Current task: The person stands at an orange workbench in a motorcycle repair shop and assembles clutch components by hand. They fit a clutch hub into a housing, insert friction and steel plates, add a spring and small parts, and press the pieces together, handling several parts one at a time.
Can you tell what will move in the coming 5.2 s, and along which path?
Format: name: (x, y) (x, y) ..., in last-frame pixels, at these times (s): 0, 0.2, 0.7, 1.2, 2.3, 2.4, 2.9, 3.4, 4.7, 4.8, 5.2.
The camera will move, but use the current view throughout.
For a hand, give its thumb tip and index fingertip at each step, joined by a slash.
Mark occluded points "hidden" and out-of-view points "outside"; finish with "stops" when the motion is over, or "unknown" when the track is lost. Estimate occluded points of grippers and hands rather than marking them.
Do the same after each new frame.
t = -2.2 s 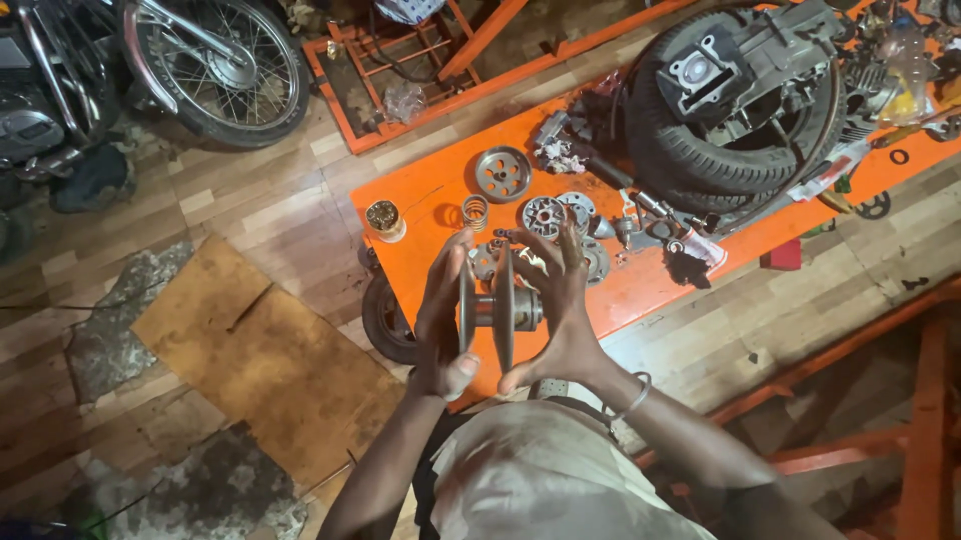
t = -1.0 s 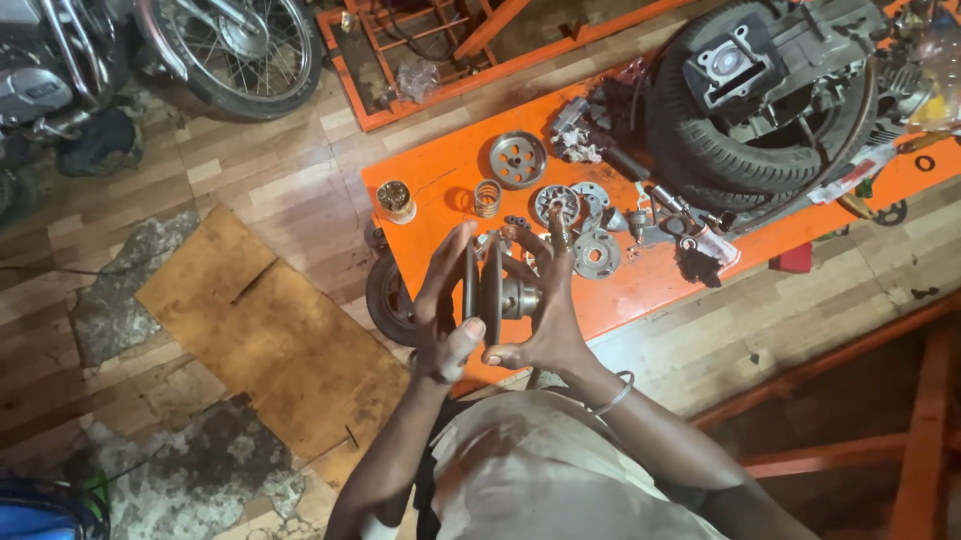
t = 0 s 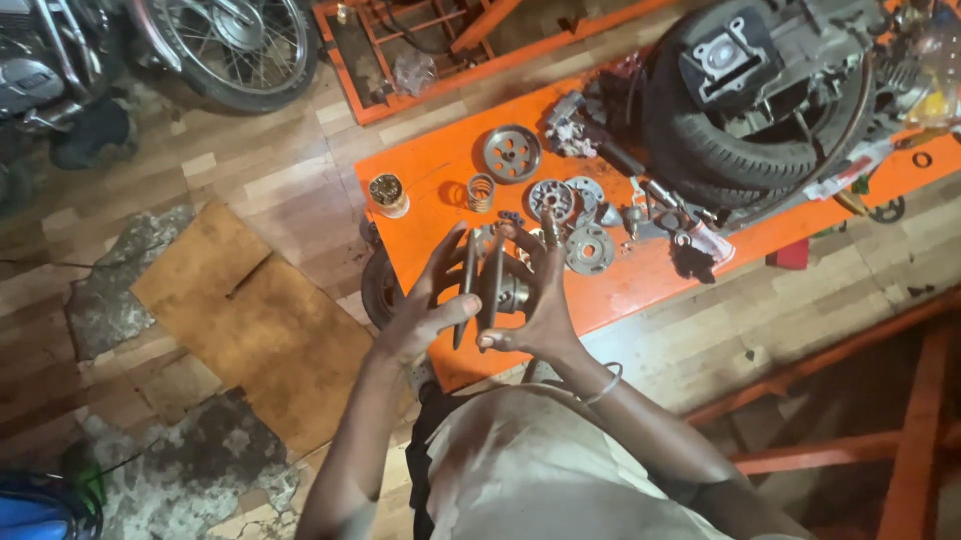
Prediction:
steel clutch pulley with two discs and hub: (486, 291) (481, 286) (449, 304) (446, 340) (468, 311) (469, 308) (473, 304) (475, 309) (458, 309) (456, 308) (449, 305)
small metal guide pin: hidden hidden hidden hidden (568, 267) (565, 276) (543, 303) hidden hidden hidden hidden
left hand: (476, 305)/(462, 234) (467, 303)/(454, 232) (438, 302)/(434, 269) (427, 339)/(422, 311) (449, 311)/(442, 270) (449, 309)/(448, 265) (455, 311)/(445, 252) (465, 322)/(440, 253) (454, 338)/(419, 257) (453, 334)/(418, 257) (444, 324)/(414, 259)
right hand: (481, 342)/(547, 210) (481, 336)/(540, 210) (519, 294)/(527, 250) (621, 237)/(624, 235) (575, 272)/(564, 265) (572, 278)/(562, 274) (548, 310)/(550, 301) (502, 319)/(495, 296) (489, 317)/(505, 308) (490, 316)/(506, 309) (474, 322)/(470, 302)

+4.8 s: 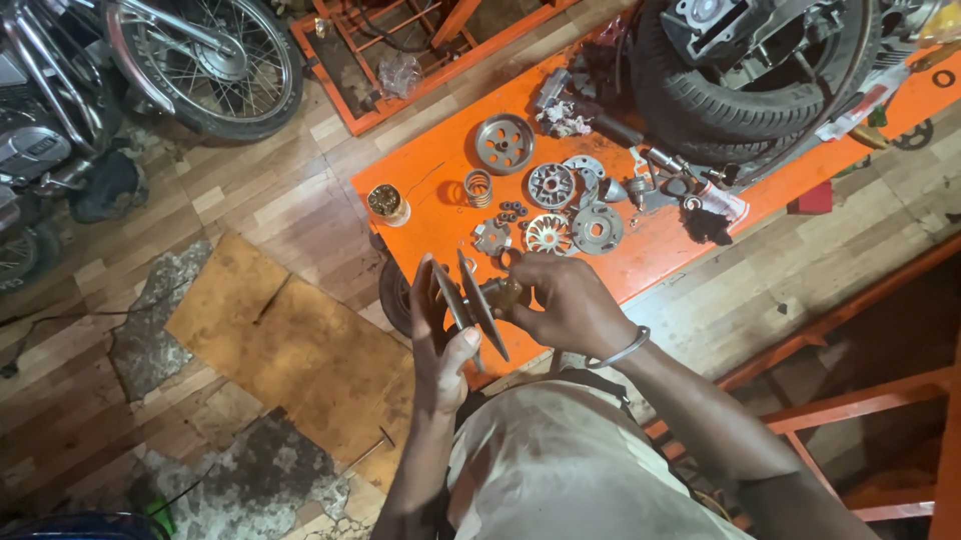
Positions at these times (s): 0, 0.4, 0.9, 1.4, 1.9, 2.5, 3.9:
steel clutch pulley with two discs and hub: (471, 306) (464, 304) (467, 296) (477, 291) (487, 291) (478, 287) (474, 317)
left hand: (472, 332)/(427, 259) (462, 323)/(423, 262) (450, 311)/(427, 256) (451, 303)/(445, 242) (475, 299)/(450, 243) (452, 292)/(458, 236) (463, 378)/(431, 254)
right hand: (506, 309)/(522, 300) (492, 317)/(485, 298) (513, 301)/(513, 285) (517, 328)/(495, 290) (535, 275)/(504, 242) (516, 343)/(492, 282) (581, 308)/(532, 303)

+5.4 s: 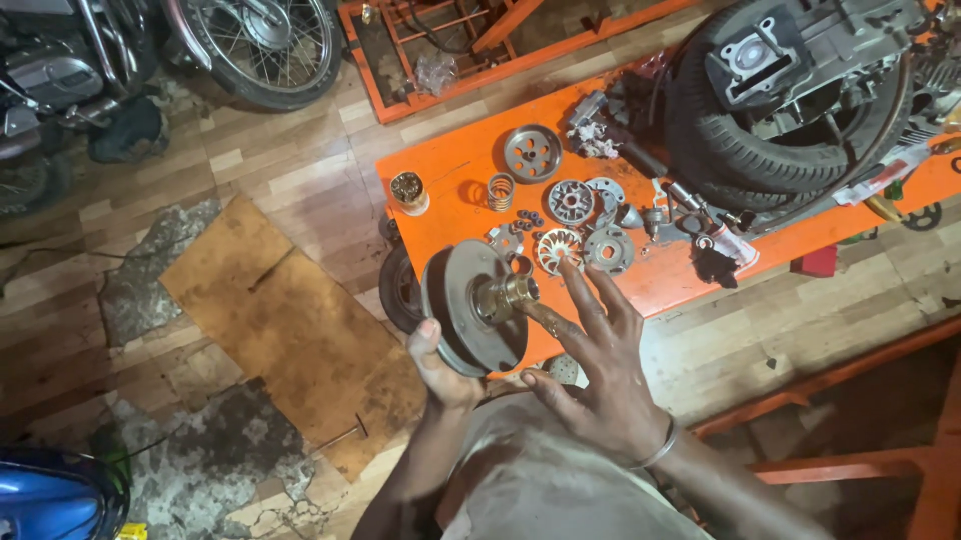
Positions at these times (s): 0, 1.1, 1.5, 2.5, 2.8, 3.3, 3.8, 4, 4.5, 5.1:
steel clutch pulley with two discs and hub: (480, 305) (493, 323) (490, 317) (486, 300) (487, 303) (494, 304) (503, 309) (507, 317) (508, 327) (504, 311)
left hand: (428, 322)/(456, 282) (403, 292)/(488, 250) (399, 300)/(475, 260) (450, 306)/(454, 240) (458, 292)/(469, 243) (467, 302)/(480, 241) (475, 321)/(481, 243) (482, 346)/(482, 245) (506, 407)/(465, 276) (463, 311)/(474, 328)
right hand: (522, 379)/(528, 307) (594, 379)/(548, 321) (542, 384)/(547, 320) (517, 332)/(500, 303) (534, 342)/(507, 309) (532, 362)/(530, 304) (534, 386)/(532, 309) (553, 370)/(534, 294) (605, 276)/(523, 266) (586, 281)/(567, 235)

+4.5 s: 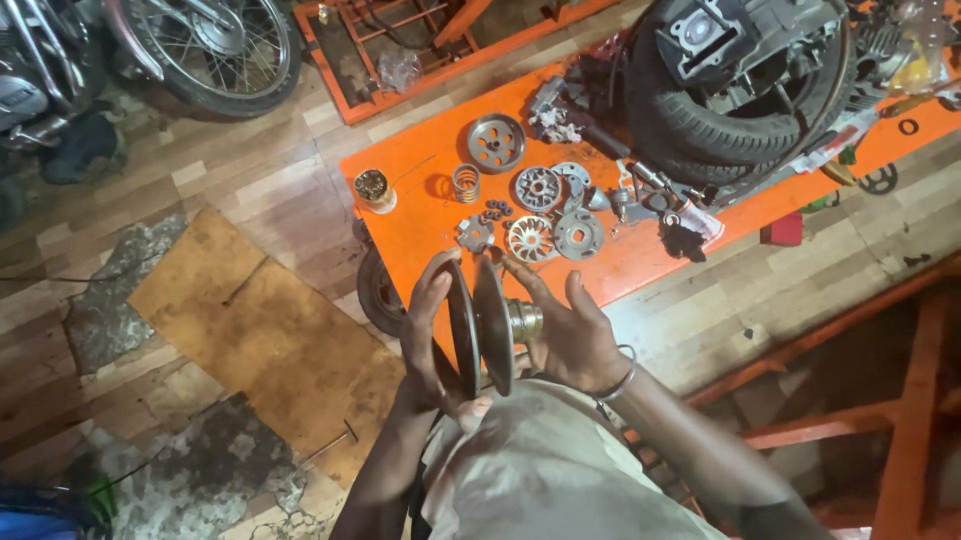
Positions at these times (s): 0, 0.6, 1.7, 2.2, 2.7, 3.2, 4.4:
steel clutch pulley with two discs and hub: (486, 324) (485, 309) (422, 334) (427, 335) (469, 277) (472, 289) (455, 297)
left hand: (487, 405)/(438, 277) (445, 312)/(458, 328) (391, 339)/(398, 345) (395, 346)/(407, 357) (444, 276)/(438, 249) (458, 286)/(459, 267) (442, 300)/(443, 277)
right hand: (579, 266)/(499, 262) (560, 273)/(541, 229) (614, 216)/(611, 210) (613, 226)/(612, 220) (587, 241)/(580, 236) (503, 300)/(499, 286) (486, 297)/(480, 281)

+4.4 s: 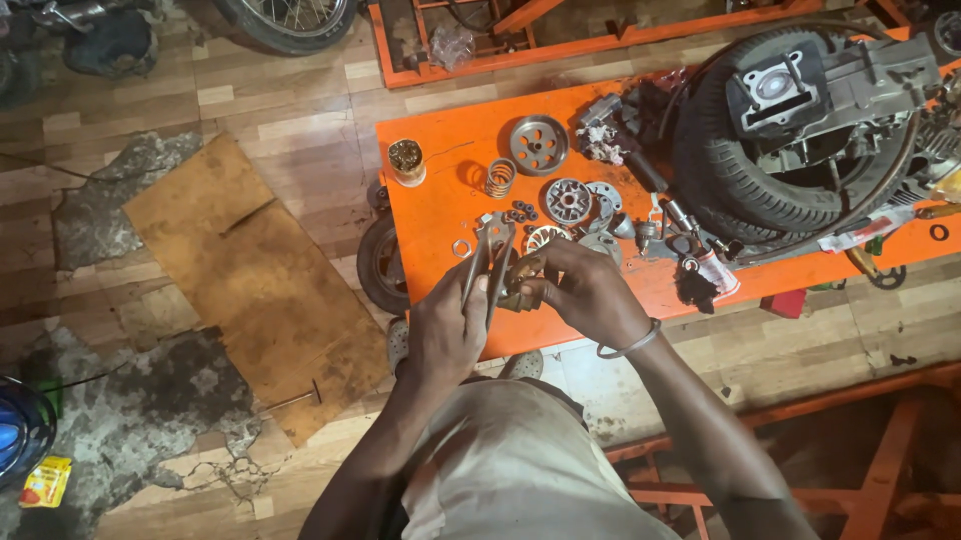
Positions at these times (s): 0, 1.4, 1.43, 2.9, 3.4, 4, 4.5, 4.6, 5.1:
steel clutch pulley with two discs and hub: (493, 279) (491, 273) (491, 273) (495, 270) (496, 261) (507, 265) (505, 267) (501, 266) (500, 273)
left hand: (480, 279)/(484, 256) (481, 272)/(480, 246) (480, 272)/(480, 245) (474, 264)/(486, 251) (487, 256)/(487, 246) (496, 258)/(498, 245) (490, 257)/(497, 248) (489, 250)/(492, 256) (487, 265)/(491, 258)
right hand: (523, 287)/(521, 270) (516, 295)/(511, 279) (516, 295)/(512, 279) (510, 334)/(506, 282) (527, 306)/(517, 268) (575, 275)/(560, 250) (511, 330)/(522, 274) (512, 334)/(511, 285) (509, 337)/(517, 267)

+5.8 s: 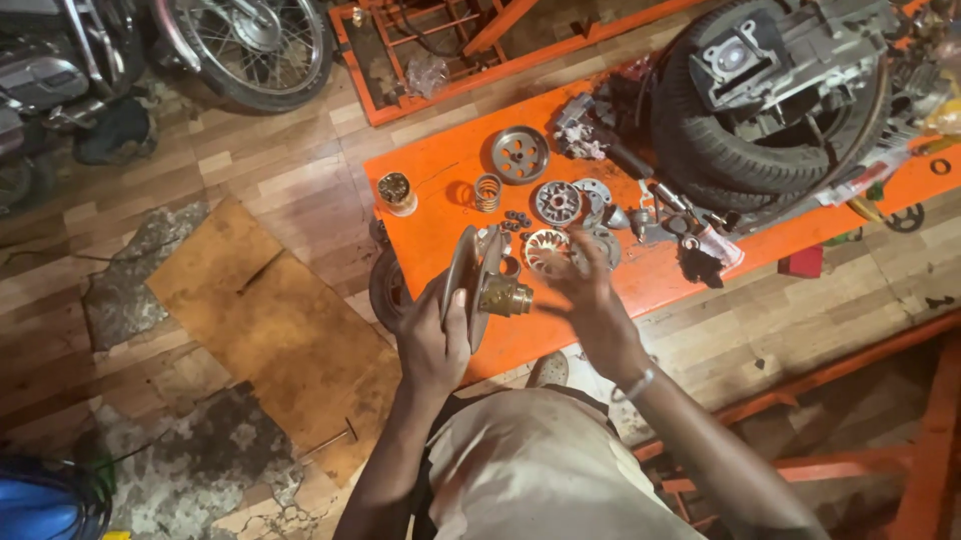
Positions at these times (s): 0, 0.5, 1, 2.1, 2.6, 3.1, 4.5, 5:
steel clutch pulley with two discs and hub: (480, 291) (490, 293) (461, 316) (428, 333) (436, 332) (445, 332) (444, 325) (479, 277)
left hand: (456, 291)/(462, 270) (456, 328)/(469, 290) (435, 308)/(444, 312) (396, 337)/(397, 328) unknown
right hand: (591, 295)/(573, 232) (560, 273)/(518, 246) (532, 281)/(513, 242) (636, 223)/(640, 229) (644, 221)/(645, 221) (639, 220)/(641, 222) (621, 237)/(620, 235) (552, 282)/(548, 275)

